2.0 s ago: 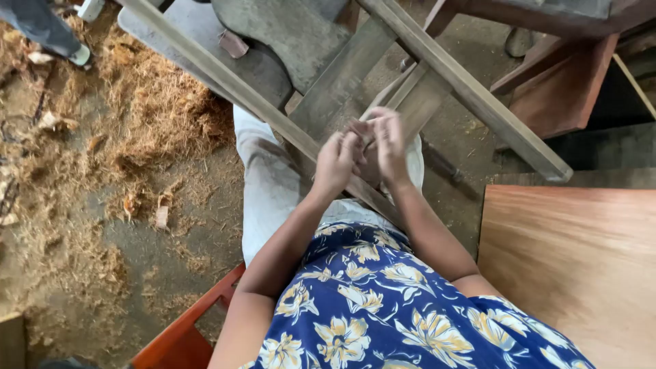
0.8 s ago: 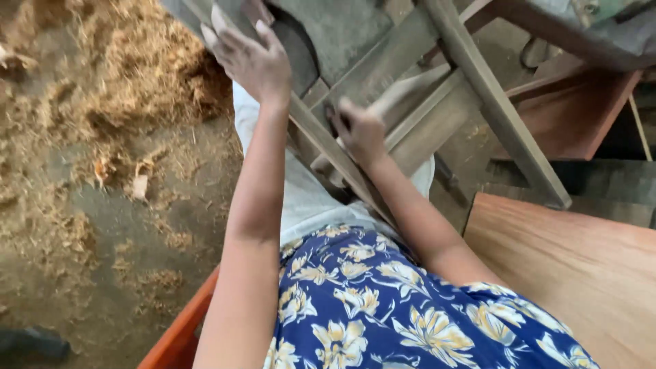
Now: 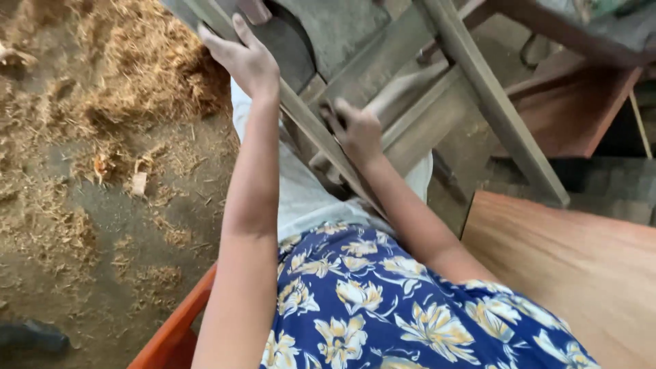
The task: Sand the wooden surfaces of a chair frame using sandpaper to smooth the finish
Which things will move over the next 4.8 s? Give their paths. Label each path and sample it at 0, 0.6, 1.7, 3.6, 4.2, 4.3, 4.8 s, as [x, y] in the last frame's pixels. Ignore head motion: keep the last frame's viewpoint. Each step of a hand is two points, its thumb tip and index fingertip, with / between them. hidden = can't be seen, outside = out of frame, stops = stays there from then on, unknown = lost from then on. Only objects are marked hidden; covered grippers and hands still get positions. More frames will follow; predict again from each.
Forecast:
worn piece of sandpaper: [328, 109] [322, 83] [323, 115] [331, 128] [395, 54] [355, 87] [341, 113]
right hand: [324, 112]/[340, 120] [318, 88]/[332, 94] [324, 115]/[337, 122] [326, 122]/[336, 127] [377, 53]/[388, 66] [357, 79]/[365, 94] [340, 107]/[356, 113]

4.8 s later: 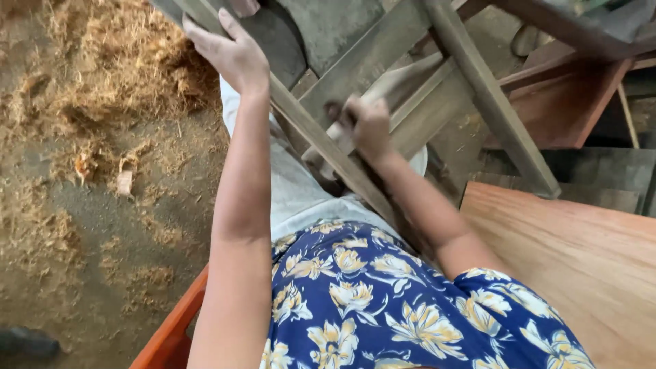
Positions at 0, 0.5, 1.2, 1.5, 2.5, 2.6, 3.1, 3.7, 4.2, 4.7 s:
dark wooden chair back frame: [364, 59] [367, 48] [364, 54] [373, 62] [364, 60] [368, 55] [369, 46] [372, 43] [365, 46] [372, 50]
worn piece of sandpaper: [336, 111] [322, 72] [321, 117] [309, 87] [323, 110] [317, 95] [295, 57] [301, 82] [296, 72] [295, 75]
right hand: [335, 105]/[352, 111] [315, 81]/[331, 86] [317, 113]/[326, 113] [291, 88]/[313, 93] [320, 98]/[330, 109] [319, 90]/[327, 103] [290, 62]/[300, 59] [292, 71]/[306, 80] [288, 54]/[301, 66] [285, 65]/[300, 76]

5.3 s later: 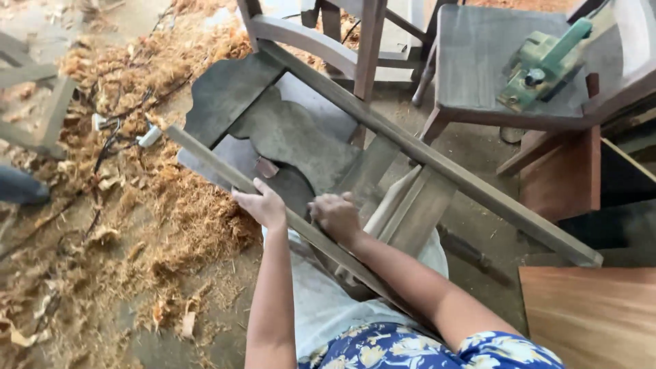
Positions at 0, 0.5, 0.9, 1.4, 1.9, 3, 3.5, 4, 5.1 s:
dark wooden chair back frame: [361, 176] [355, 185] [357, 180] [359, 179] [357, 180] [360, 178] [359, 176] [360, 175] [370, 197]
worn piece of sandpaper: [314, 210] [325, 187] [329, 195] [336, 169] [333, 183] [321, 181] [329, 166] [336, 174] outside
left hand: [255, 183]/[231, 190] [257, 181]/[232, 187] [256, 181]/[231, 186] [257, 179]/[233, 185] [255, 177]/[234, 184] [257, 177]/[235, 183] [258, 178]/[234, 184] [283, 166]/[261, 150] [362, 221]/[342, 196]
right hand: [308, 201]/[320, 206] [323, 185]/[332, 189] [323, 194]/[332, 197] [325, 174]/[336, 179] [329, 183]/[338, 189] [315, 180]/[317, 177] [325, 175]/[325, 168] [342, 173]/[346, 171] outside/[559, 365]

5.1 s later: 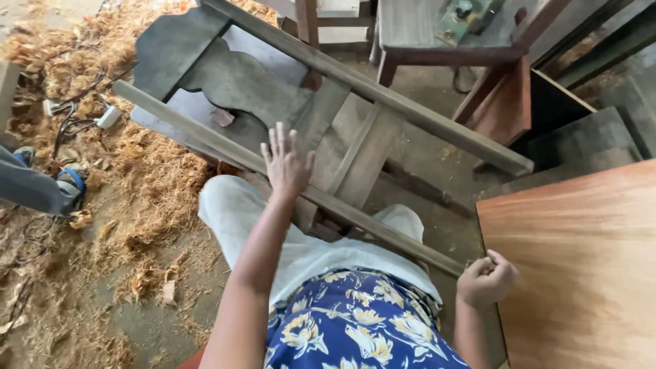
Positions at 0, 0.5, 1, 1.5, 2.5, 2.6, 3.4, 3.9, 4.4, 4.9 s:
dark wooden chair back frame: [316, 125] [312, 117] [314, 114] [317, 135] [315, 140] [314, 138] [317, 142] stops
worn piece of sandpaper: [482, 266] [478, 258] [473, 251] [495, 256] [329, 138] [331, 127] [327, 138] [351, 103] [321, 108] hidden
left hand: [313, 153]/[293, 131] [246, 98]/[217, 89] [265, 134]/[254, 121] [283, 168]/[270, 176] [300, 100]/[295, 101] [301, 98]/[297, 96] [309, 106]/[303, 100] stops
right hand: [494, 263]/[491, 252] [487, 252]/[482, 244] [485, 243]/[479, 242] [503, 246]/[494, 250] [330, 135]/[333, 138] [331, 126]/[333, 124] [329, 141]/[327, 133] [350, 103]/[350, 106] [312, 107]/[325, 103] [311, 123]/[322, 105]

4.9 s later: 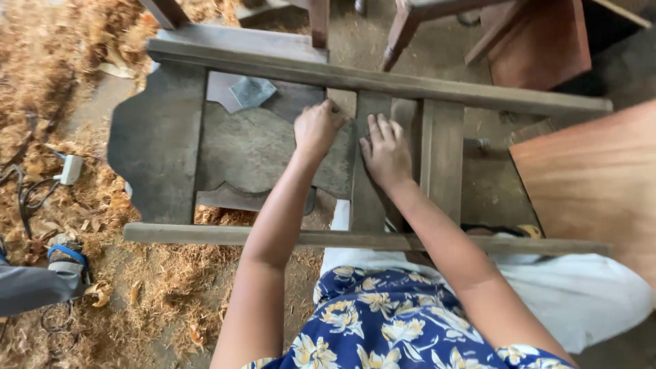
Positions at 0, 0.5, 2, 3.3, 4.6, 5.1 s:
right hand: [361, 144]/[369, 118] [347, 142]/[360, 110] [344, 137]/[359, 104] [353, 196]/[365, 160] [358, 161]/[362, 131] [360, 161]/[365, 134]

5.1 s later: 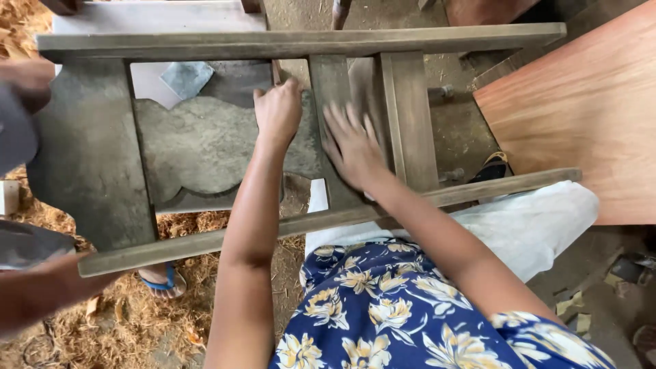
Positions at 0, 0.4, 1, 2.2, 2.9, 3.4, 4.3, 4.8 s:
left hand: [300, 87]/[295, 92] [301, 85]/[296, 92] [300, 87]/[296, 92] [399, 194]/[358, 155] [360, 140]/[340, 100] [371, 171]/[347, 127] [369, 174]/[348, 130] [373, 165]/[349, 126]
right hand: [324, 138]/[324, 107] [324, 105]/[329, 74] [335, 133]/[340, 100] [382, 149]/[370, 151] [384, 150]/[374, 140] [395, 150]/[384, 142] [453, 174]/[448, 169] [455, 165]/[450, 162]

